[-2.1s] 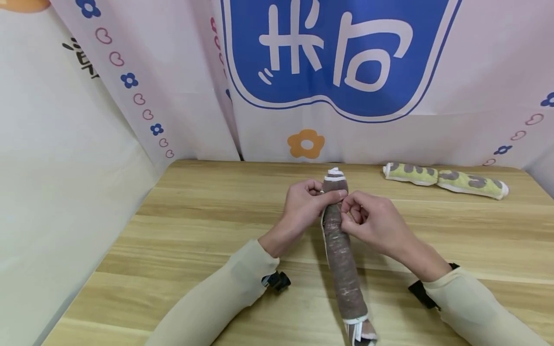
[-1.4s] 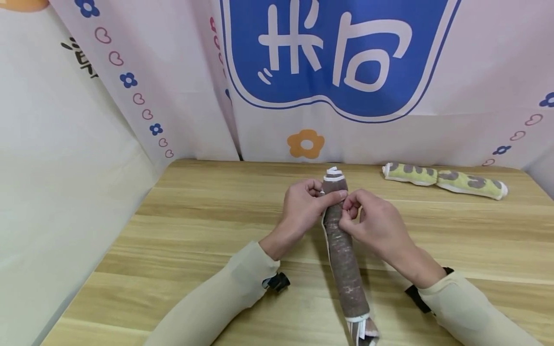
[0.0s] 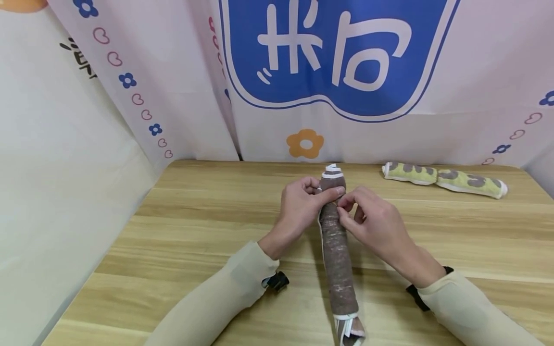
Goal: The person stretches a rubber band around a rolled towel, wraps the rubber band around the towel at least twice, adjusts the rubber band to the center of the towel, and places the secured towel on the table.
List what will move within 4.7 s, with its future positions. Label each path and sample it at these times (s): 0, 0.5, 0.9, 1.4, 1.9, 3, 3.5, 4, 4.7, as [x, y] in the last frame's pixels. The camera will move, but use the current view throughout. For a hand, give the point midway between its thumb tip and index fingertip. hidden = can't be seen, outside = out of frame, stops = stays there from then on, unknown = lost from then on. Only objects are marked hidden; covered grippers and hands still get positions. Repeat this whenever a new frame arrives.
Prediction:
brown rolled towel with white trim: [337, 255] [334, 253] [339, 254] [339, 254] [342, 253] [334, 254] [329, 252] [325, 250] [330, 251]
right hand: [335, 208] [335, 216] [339, 207] [338, 209] [337, 206] [340, 216] [336, 222] [334, 224] [331, 210]

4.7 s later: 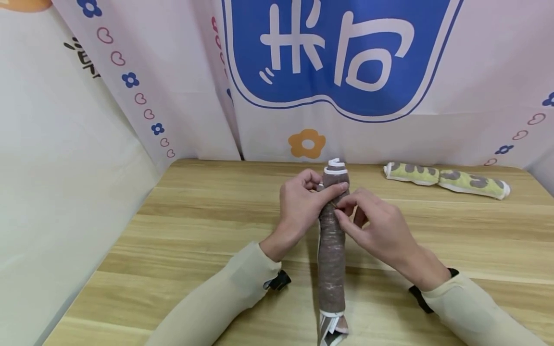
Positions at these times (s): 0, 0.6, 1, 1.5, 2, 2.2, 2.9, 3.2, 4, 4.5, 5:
brown rolled towel with white trim: [332, 251] [340, 257] [338, 257] [335, 253] [342, 251] [342, 252] [341, 255] [341, 257] [338, 259] [341, 256] [350, 253]
thin yellow rubber band: [334, 205] [339, 207] [339, 209] [339, 208] [345, 198] [343, 197] [338, 203] [340, 206] [340, 205] [335, 209] [342, 207]
right hand: [333, 210] [341, 216] [339, 223] [341, 217] [346, 208] [343, 203] [336, 209] [340, 213] [335, 209] [333, 217] [338, 214]

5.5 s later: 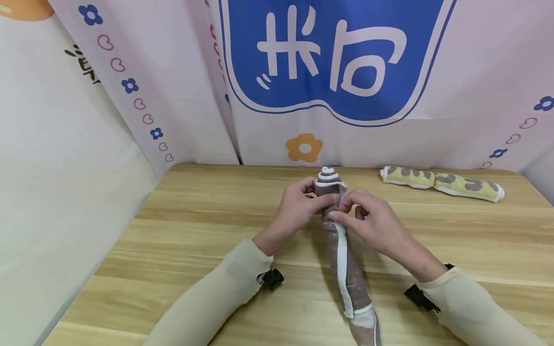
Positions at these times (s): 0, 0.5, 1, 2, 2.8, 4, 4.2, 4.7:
brown rolled towel with white trim: [343, 255] [343, 254] [350, 251] [344, 248] [353, 240] [332, 233] [332, 231] [335, 225]
left hand: [326, 194] [320, 192] [326, 191] [322, 195] [326, 188] [318, 184] stops
right hand: [329, 216] [326, 225] [328, 219] [321, 232] [330, 214] [322, 232] [321, 230] [323, 223]

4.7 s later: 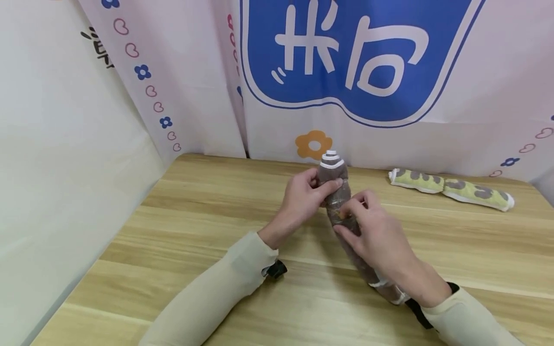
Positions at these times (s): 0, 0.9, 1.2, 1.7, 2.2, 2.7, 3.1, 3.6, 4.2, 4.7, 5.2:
brown rolled towel with white trim: [345, 224] [344, 229] [342, 229] [351, 223] [349, 222] [347, 225] [343, 224] [345, 225] [341, 226] [328, 227] [333, 231]
right hand: [333, 221] [333, 224] [336, 227] [333, 220] [335, 218] [337, 215] [337, 218] [337, 211] [334, 209] [327, 218] [328, 217]

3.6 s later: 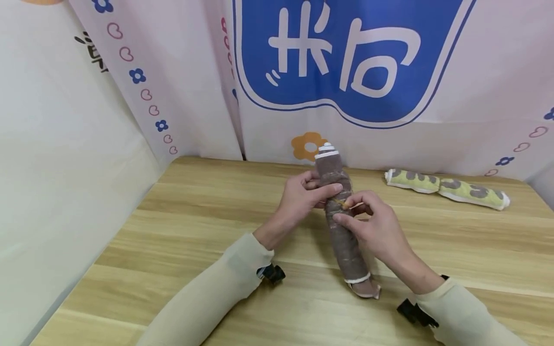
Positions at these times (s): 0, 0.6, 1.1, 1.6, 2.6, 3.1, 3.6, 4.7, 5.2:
brown rolled towel with white trim: [340, 226] [336, 228] [324, 228] [328, 232] [332, 237] [333, 236] [333, 235] [334, 235] [342, 224]
thin yellow rubber band: [342, 204] [343, 204] [332, 208] [334, 207] [334, 208] [336, 207] [338, 205] [338, 205] [346, 199]
right hand: [332, 212] [329, 211] [322, 220] [324, 219] [331, 210] [336, 214] [341, 214] [338, 210] [346, 202]

